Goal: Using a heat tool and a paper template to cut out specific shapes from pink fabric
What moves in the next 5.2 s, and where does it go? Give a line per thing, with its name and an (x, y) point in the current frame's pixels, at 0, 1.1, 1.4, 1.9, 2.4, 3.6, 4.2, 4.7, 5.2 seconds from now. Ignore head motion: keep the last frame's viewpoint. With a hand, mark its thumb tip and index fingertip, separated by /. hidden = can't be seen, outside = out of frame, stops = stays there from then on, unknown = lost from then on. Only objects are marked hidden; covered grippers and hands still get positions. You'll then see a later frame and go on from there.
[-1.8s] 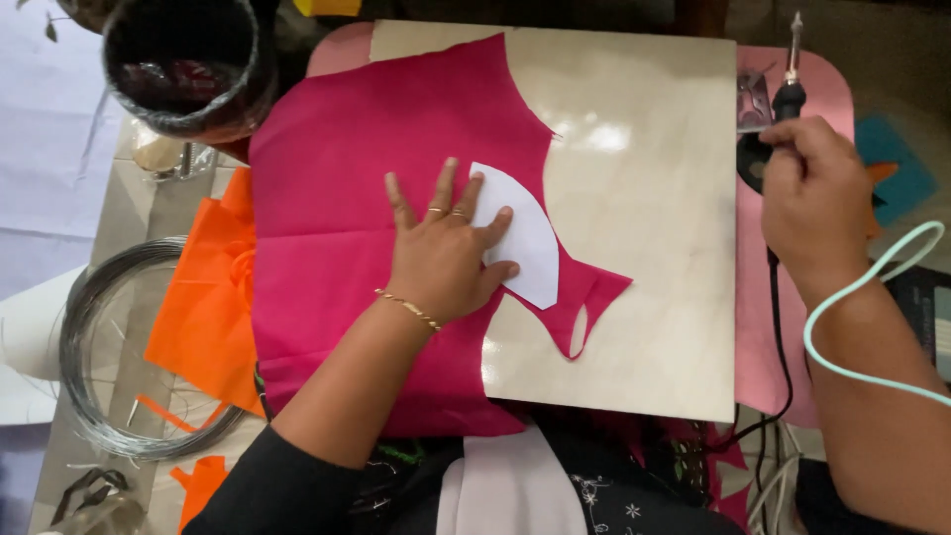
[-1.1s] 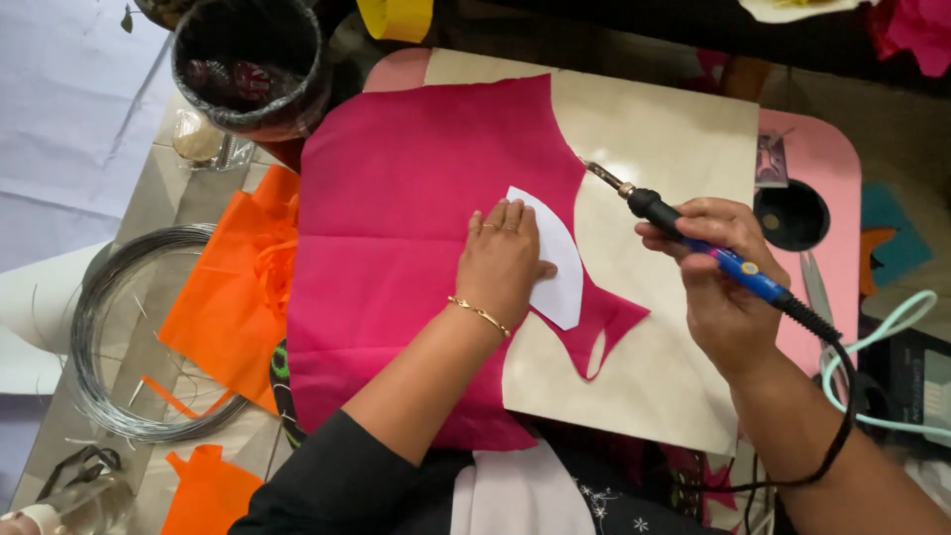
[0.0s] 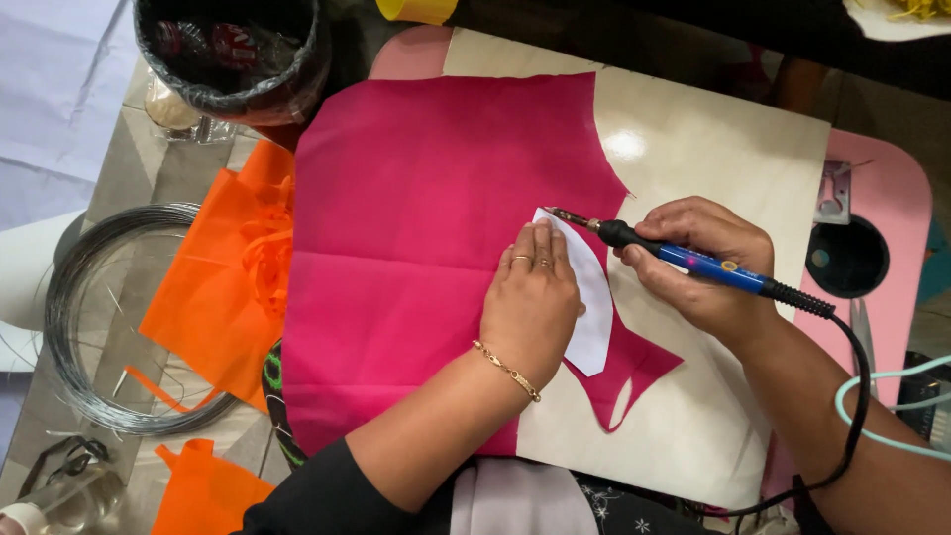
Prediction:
blue and black soldering iron: (676, 256) (682, 257) (686, 260) (674, 251) (689, 257) (718, 296) (725, 323) (723, 345) (717, 369)
left hand: (575, 305)/(556, 229) (564, 289)/(554, 228) (558, 278)/(554, 228) (553, 272)/(553, 228) (555, 283)/(553, 227) (566, 309)/(553, 228) stops
right hand: (621, 252)/(639, 234) (624, 257)/(637, 238) (627, 260)/(641, 239) (620, 250)/(632, 234) (632, 257)/(648, 241) (664, 291)/(680, 274) (675, 313)/(686, 295) (677, 328)/(689, 311) (674, 344)/(689, 333)

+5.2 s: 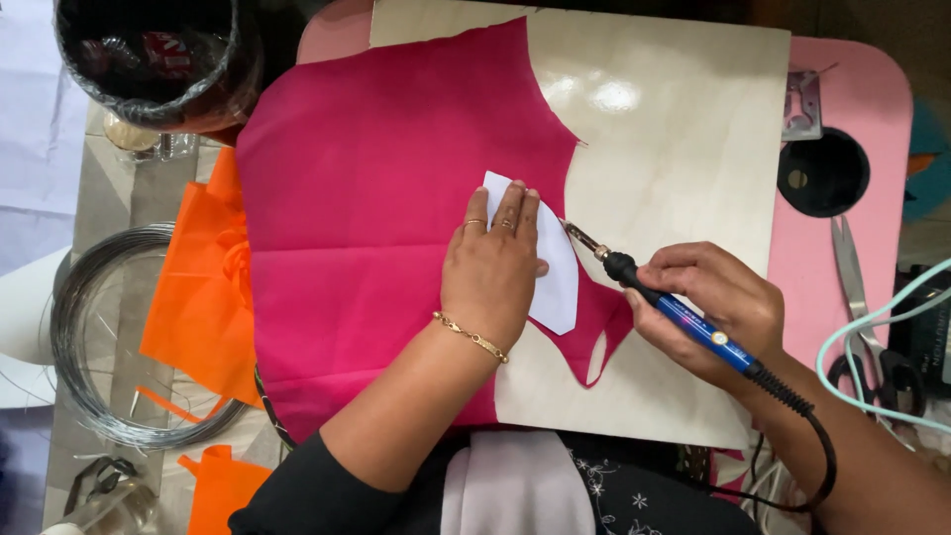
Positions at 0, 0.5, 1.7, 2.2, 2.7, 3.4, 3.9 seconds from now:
blue and black soldering iron: (672, 309) (674, 325) (670, 346) (668, 353) (666, 363) (692, 384) (654, 380)
left hand: (539, 267)/(528, 193) (540, 267)/(528, 194) (555, 290)/(542, 209) (554, 290)/(551, 215) (559, 294)/(551, 215) (563, 296)/(557, 216) (569, 302)/(563, 218)
right hand: (627, 290)/(640, 276) (630, 303)/(643, 289) (632, 320)/(641, 313) (632, 331)/(642, 319) (630, 338)/(642, 331) (658, 355)/(685, 349) (628, 350)/(648, 350)

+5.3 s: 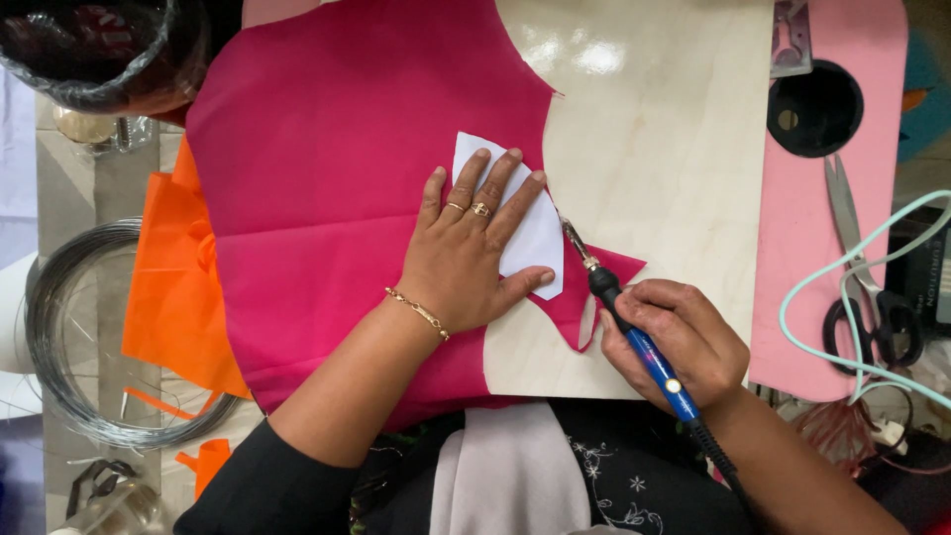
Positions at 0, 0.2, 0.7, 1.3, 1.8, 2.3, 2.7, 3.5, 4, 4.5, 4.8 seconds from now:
blue and black soldering iron: (633, 336) (634, 339) (634, 349) (631, 362) (631, 373) (630, 378) (630, 379) (627, 392) (626, 403) (623, 415) (622, 424)
left hand: (555, 273)/(538, 176) (555, 273)/(538, 176) (555, 273)/(539, 177) (553, 273)/(537, 177) (554, 274)/(542, 191) (551, 275)/(547, 215) (545, 275)/(551, 241) stops
right hand: (606, 306)/(626, 307) (607, 308)/(628, 310) (611, 317)/(629, 319) (610, 333)/(628, 330) (610, 341)/(627, 340) (607, 352)/(624, 346) (609, 351)/(623, 348) (605, 361)/(622, 362) (602, 374)/(619, 373) (603, 388)/(617, 387) (598, 394)/(616, 395)

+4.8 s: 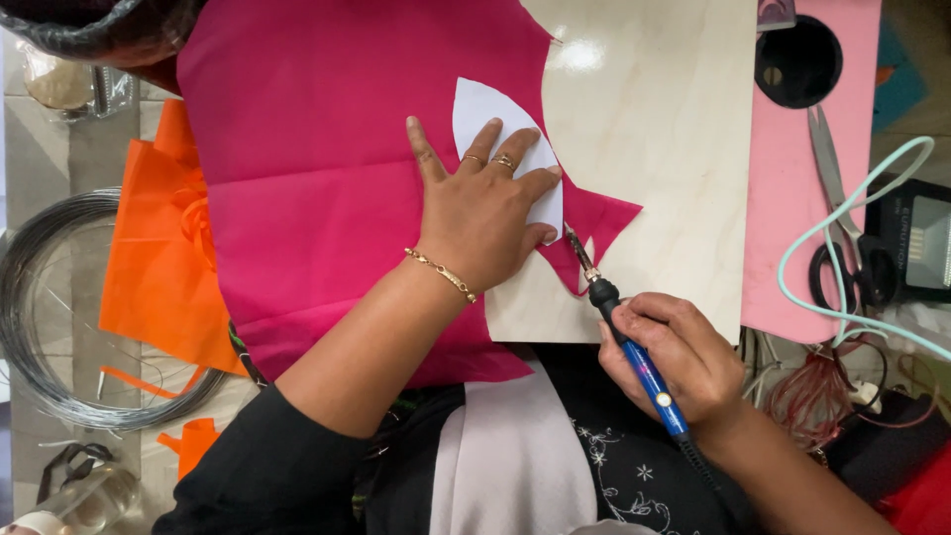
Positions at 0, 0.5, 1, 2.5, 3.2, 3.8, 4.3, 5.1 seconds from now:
blue and black soldering iron: (629, 345) (627, 357) (625, 367) (642, 184) (694, 154) (586, 51) (610, 21) (555, 21)
left hand: (552, 233)/(554, 179) (552, 234)/(554, 180) (551, 233)/(553, 181) (550, 233)/(544, 183) (550, 235)/(543, 186) (547, 240)/(514, 141) stops
right hand: (604, 320)/(622, 316) (601, 330)/(619, 326) (601, 338)/(616, 333) (563, 202)/(633, 155) (657, 122)/(677, 129) (515, 81)/(573, 15) outside (481, 64)/outside

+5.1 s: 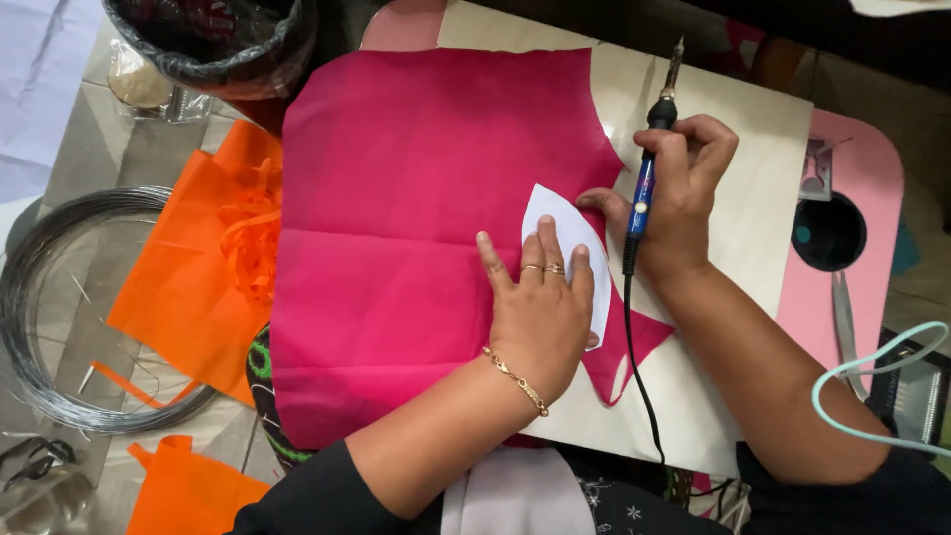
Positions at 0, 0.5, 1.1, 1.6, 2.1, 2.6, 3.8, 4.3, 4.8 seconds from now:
blue and black soldering iron: (648, 166) (658, 162) (686, 171) (622, 190) stops
left hand: (593, 340)/(579, 247) (596, 341)/(581, 249) (583, 316)/(575, 257) (589, 320)/(577, 257) (588, 319)/(578, 257) (588, 317)/(576, 255) (590, 306)/(579, 253) stops
right hand: (571, 183)/(640, 139) (590, 174)/(646, 134) (609, 194)/(631, 183) (559, 213)/(574, 204) (557, 216)/(571, 210) (556, 213)/(570, 208) (561, 201)/(569, 200) stops

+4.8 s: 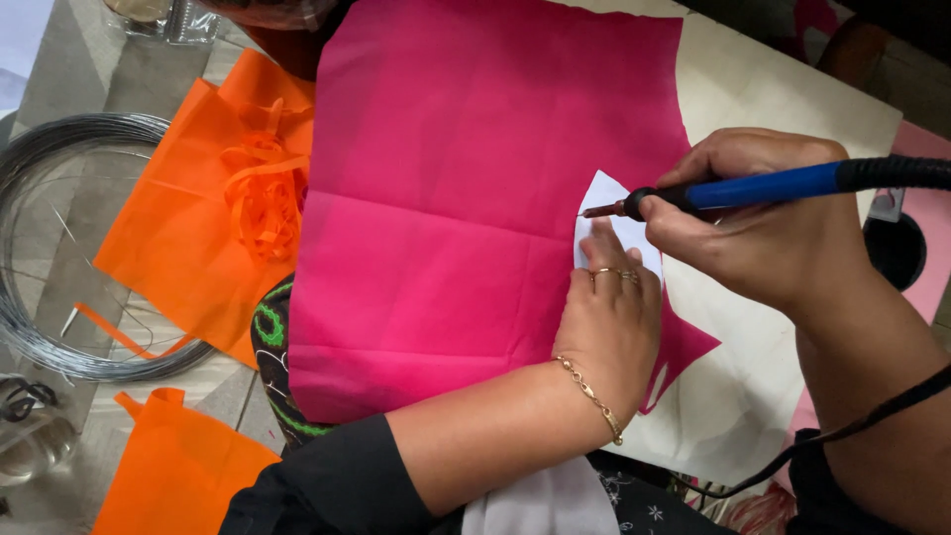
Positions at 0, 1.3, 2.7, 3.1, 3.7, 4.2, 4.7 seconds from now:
blue and black soldering iron: (725, 193) (733, 171) (742, 154) (746, 148) (748, 143) (751, 136) (756, 133)
left hand: (640, 307)/(634, 252) (636, 293)/(634, 240) (635, 289)/(638, 226) (634, 287)/(639, 225) (628, 291)/(641, 222) (626, 273)/(621, 213) (626, 269)/(619, 212)
right hand: (652, 198)/(666, 199) (653, 172)/(672, 182) (661, 162)/(678, 168) (667, 157)/(679, 163) (673, 151)/(682, 155) (676, 150)/(689, 152) (679, 142)/(690, 149)

